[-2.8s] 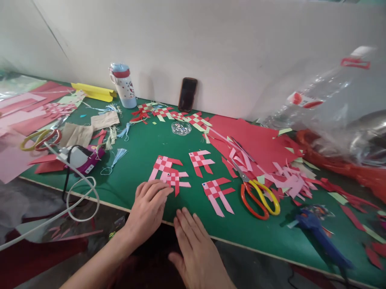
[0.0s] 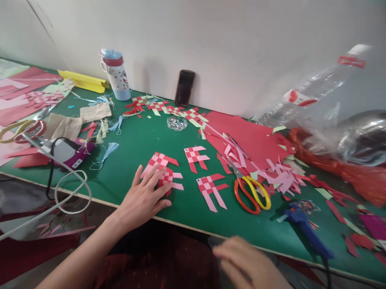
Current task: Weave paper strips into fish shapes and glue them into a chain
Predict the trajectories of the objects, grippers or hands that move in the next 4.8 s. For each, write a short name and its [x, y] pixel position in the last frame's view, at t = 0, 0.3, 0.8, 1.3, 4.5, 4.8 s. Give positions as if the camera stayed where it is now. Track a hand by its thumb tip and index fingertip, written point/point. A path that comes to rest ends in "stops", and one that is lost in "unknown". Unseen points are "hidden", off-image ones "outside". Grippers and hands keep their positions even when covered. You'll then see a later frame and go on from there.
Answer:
large pink and red woven paper fish with blue eye: [206, 185] [206, 185] [205, 187] [208, 190] [218, 218] [237, 241]
left hand: [169, 198]/[173, 185] [186, 201]/[191, 188] [184, 211]/[191, 209] [194, 198]/[192, 186] [207, 221]/[215, 225] [218, 234]/[224, 235]
right hand: [225, 243]/[214, 236] [216, 187]/[209, 177] [209, 183]/[209, 182] [213, 189]/[213, 189] unknown

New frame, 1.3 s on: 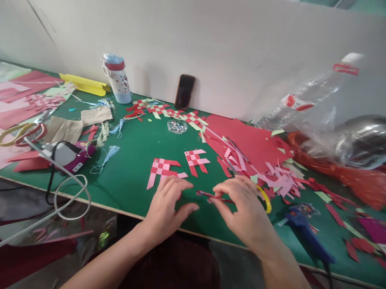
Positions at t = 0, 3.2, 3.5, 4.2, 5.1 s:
large pink and red woven paper fish with blue eye: [210, 196] [216, 223] [235, 247] [201, 223] [193, 201]
left hand: [195, 203]/[193, 191] [209, 227]/[217, 231] [221, 240]/[227, 242] [187, 219]/[178, 194] [154, 185]/[159, 184]

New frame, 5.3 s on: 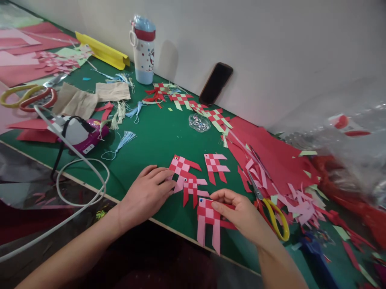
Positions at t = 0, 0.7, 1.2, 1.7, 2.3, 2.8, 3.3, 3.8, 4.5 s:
left hand: [173, 188]/[177, 186] [182, 200]/[188, 193] [197, 224]/[201, 201] [197, 221]/[200, 203] [164, 174]/[170, 163] [169, 180]/[172, 166] [175, 178]/[181, 163] [174, 173]/[181, 159] [170, 162]/[180, 153]
right hand: [210, 200]/[210, 201] [206, 197]/[205, 197] [206, 198]/[204, 198] [225, 206]/[222, 201] [228, 223]/[220, 210] [197, 217]/[197, 199] [207, 216]/[204, 197] [253, 237]/[251, 220] [253, 243]/[250, 227]

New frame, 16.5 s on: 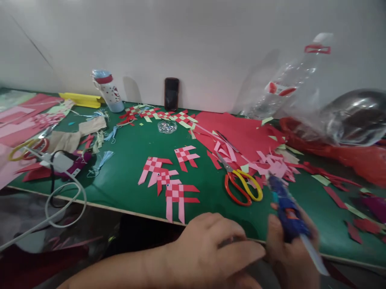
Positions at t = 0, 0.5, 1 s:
blue hot glue gun: [288, 211] [299, 211] [309, 212]
left hand: outside/[261, 249] [168, 204]/[172, 188] [168, 160]/[174, 158]

